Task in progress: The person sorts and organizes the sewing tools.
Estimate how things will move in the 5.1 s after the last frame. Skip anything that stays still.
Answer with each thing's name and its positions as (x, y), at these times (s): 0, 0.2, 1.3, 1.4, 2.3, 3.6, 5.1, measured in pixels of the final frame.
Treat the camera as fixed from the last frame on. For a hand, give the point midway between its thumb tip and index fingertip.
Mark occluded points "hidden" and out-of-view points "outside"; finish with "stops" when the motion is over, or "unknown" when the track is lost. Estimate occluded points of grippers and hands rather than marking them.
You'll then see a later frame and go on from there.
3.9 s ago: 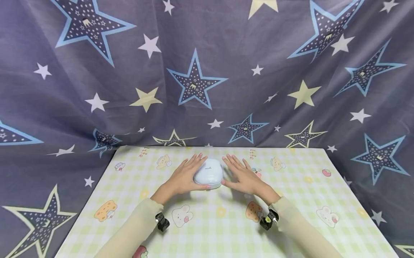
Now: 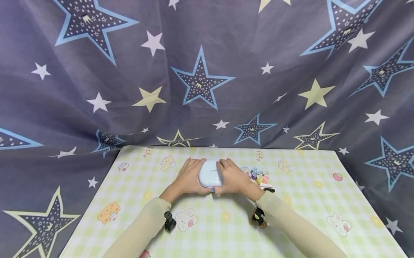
right hand: (210, 175) (210, 174) (210, 173) (211, 173) (211, 175) (214, 153) (223, 144)

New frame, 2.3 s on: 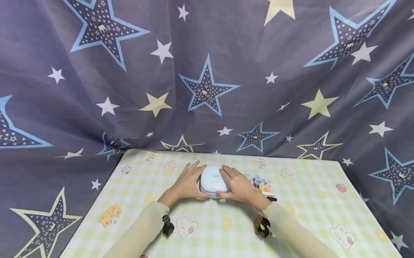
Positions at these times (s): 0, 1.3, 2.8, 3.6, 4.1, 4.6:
right hand: (213, 180) (217, 158) (227, 150) (227, 151) (219, 165) (214, 178)

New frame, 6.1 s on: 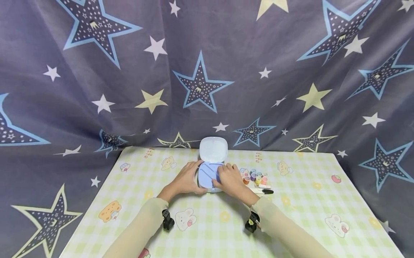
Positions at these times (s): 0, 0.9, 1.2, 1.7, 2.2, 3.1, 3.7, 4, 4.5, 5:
blue grooved insert tray: (211, 175) (215, 168) (226, 161) (256, 151) (271, 154) (281, 165) (279, 169) stops
right hand: (211, 175) (215, 170) (226, 163) (254, 153) (270, 156) (280, 167) (280, 171) (278, 172) stops

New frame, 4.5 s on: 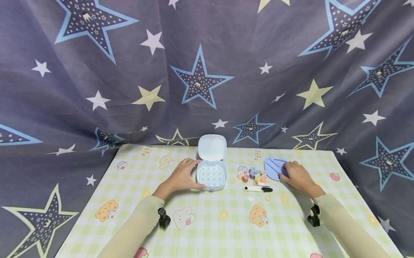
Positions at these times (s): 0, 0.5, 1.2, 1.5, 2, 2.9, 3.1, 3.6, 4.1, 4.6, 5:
orange thread spool: (245, 179) (245, 179) (245, 179) (245, 179) (245, 179) (245, 178) (245, 178) (245, 179) (244, 178) (237, 171) (223, 165)
right hand: (276, 169) (275, 169) (273, 165) (261, 160) (243, 167) (241, 177) (240, 176) (240, 175) (242, 175) (233, 168) (220, 162)

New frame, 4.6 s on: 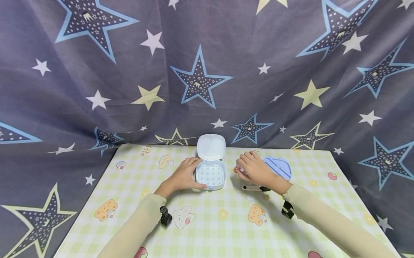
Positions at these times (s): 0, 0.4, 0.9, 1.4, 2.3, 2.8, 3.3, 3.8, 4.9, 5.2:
pale blue hinged sewing box: (211, 171) (211, 171) (210, 173) (210, 177) stops
orange thread spool: (236, 171) (222, 164) (209, 164) (205, 168) (204, 169) (202, 170) stops
right hand: (232, 167) (219, 161) (205, 161) (200, 165) (198, 166) (198, 166) stops

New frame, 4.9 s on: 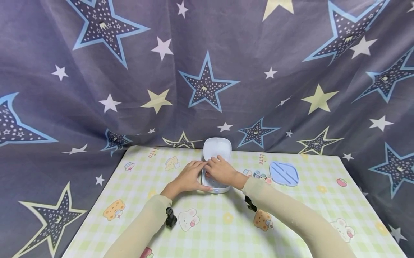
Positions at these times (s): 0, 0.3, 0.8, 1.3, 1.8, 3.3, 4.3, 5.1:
pale blue hinged sewing box: (216, 183) (216, 184) (216, 183) (216, 181) (217, 173) stops
right hand: (202, 170) (202, 171) (201, 172) (204, 169) (227, 161) (240, 175) stops

